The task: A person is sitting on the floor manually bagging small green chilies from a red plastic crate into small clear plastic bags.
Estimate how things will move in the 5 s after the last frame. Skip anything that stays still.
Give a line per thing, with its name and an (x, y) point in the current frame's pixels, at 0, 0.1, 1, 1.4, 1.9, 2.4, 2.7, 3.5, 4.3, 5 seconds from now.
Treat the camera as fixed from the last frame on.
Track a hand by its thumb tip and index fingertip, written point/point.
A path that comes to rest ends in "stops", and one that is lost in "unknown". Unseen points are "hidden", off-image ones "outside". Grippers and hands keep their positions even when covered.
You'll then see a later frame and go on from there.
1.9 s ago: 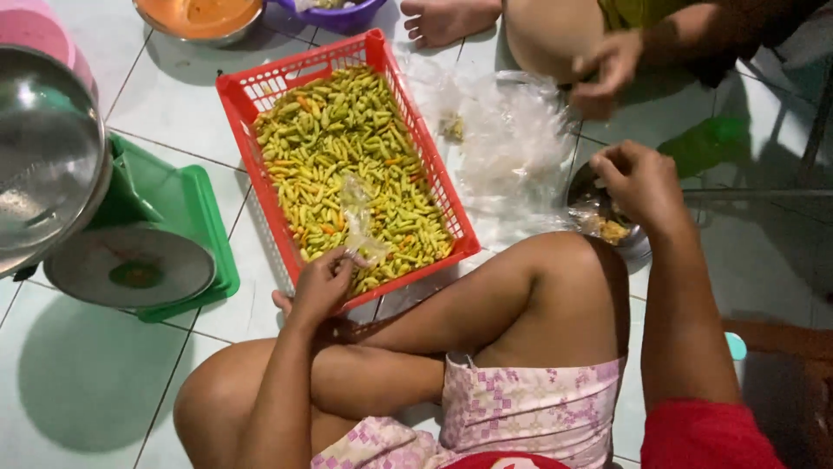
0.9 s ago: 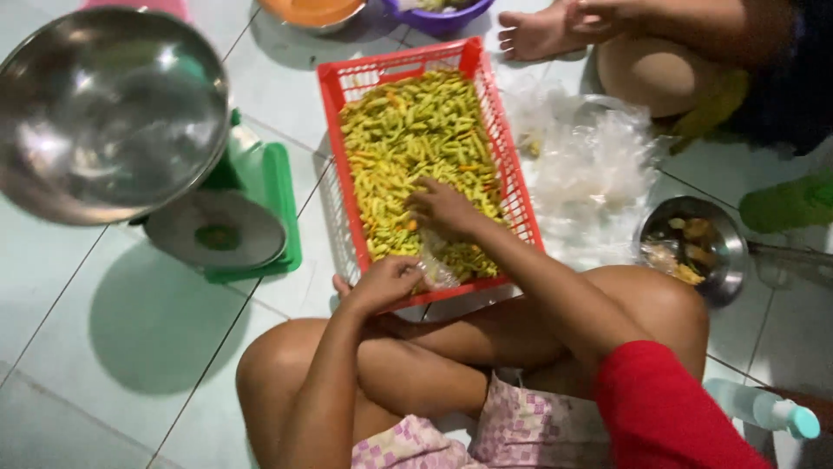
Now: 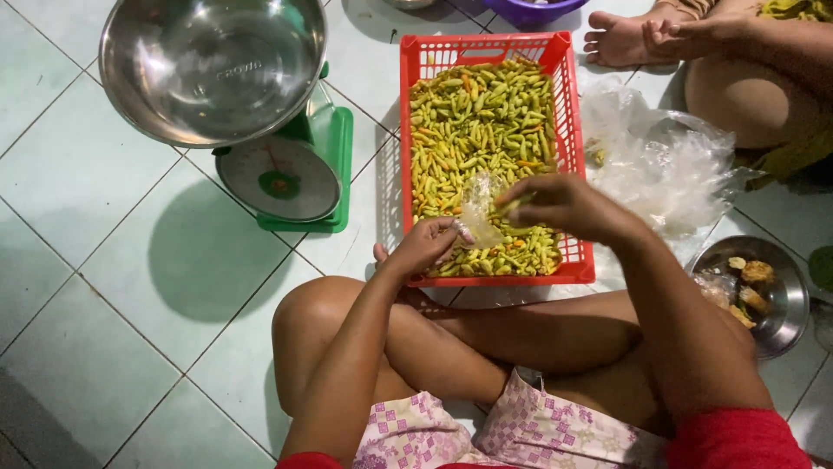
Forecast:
small clear plastic bag: (479, 211) (477, 208) (453, 198) (455, 198) (457, 185) (454, 200) (456, 199) (472, 245) (479, 237) (478, 238)
handful of green chilies: (510, 208) (488, 234) (475, 226) hidden hidden hidden hidden hidden hidden hidden
left hand: (456, 229)/(467, 231) (457, 229)/(468, 236) (458, 236)/(468, 240) (462, 237)/(463, 231) (451, 228)/(461, 240) (449, 222)/(457, 244) (449, 229)/(459, 244) (473, 256)/(487, 268) (477, 258)/(481, 280) (476, 258)/(487, 271)
right hand: (515, 217)/(504, 200) (493, 243)/(482, 230) (482, 245)/(468, 221) (480, 242)/(469, 228) (492, 228)/(480, 234) (476, 237)/(468, 229) (472, 234)/(458, 230) (428, 176)/(424, 137) (577, 127)/(608, 128) (498, 177)/(497, 165)

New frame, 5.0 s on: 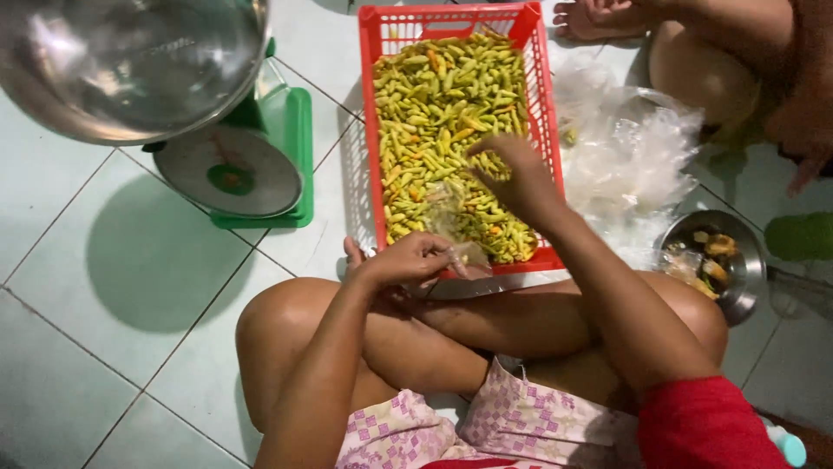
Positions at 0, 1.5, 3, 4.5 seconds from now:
small clear plastic bag: (454, 232) (439, 212) (426, 191) (431, 191)
handful of green chilies: hidden (488, 203) (445, 200) hidden
left hand: (454, 254)/(465, 266) (432, 230)/(452, 237) (423, 222)/(443, 212) (420, 217)/(441, 220)
right hand: (473, 166)/(471, 153) (475, 229)/(469, 209) (454, 202)/(438, 170) (491, 196)/(481, 170)

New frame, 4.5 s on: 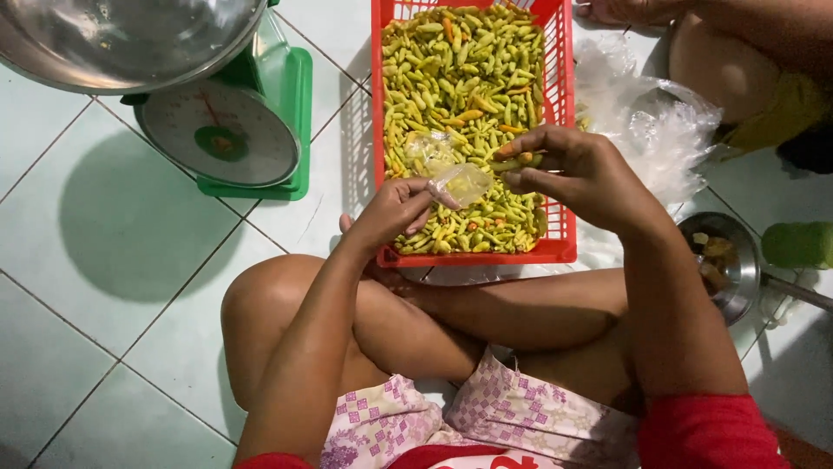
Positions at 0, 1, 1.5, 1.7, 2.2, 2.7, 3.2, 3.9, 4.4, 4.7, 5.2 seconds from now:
handful of green chilies: hidden hidden hidden (523, 171) (475, 180) hidden hidden hidden hidden hidden hidden
handful of green chilies: hidden hidden hidden hidden hidden hidden hidden (517, 171) (477, 186) (467, 192) hidden
right hand: (513, 182)/(504, 153) (513, 202)/(510, 175) (505, 202)/(500, 186) (509, 194)/(501, 168) (473, 210)/(457, 166) (480, 208)/(452, 168) (501, 179)/(487, 155) (511, 187)/(498, 170) (473, 204)/(458, 183) (480, 202)/(458, 178) (477, 200)/(465, 167)

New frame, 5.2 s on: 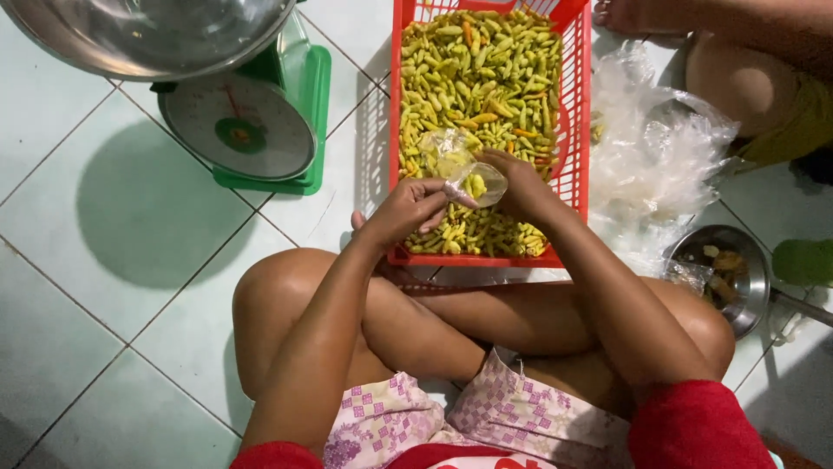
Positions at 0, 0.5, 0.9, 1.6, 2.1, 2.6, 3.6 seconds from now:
left hand: (446, 202)/(472, 194) (442, 202)/(470, 199) (446, 203)/(472, 197) (440, 200)/(468, 197) (437, 195)/(458, 191) (444, 200)/(461, 211) (444, 195)/(471, 204)
right hand: (490, 203)/(479, 170) (502, 209)/(494, 190) (499, 198)/(480, 180) (485, 149)/(479, 131) (465, 211)/(471, 180) (532, 190)/(528, 165) (493, 175)/(474, 163)

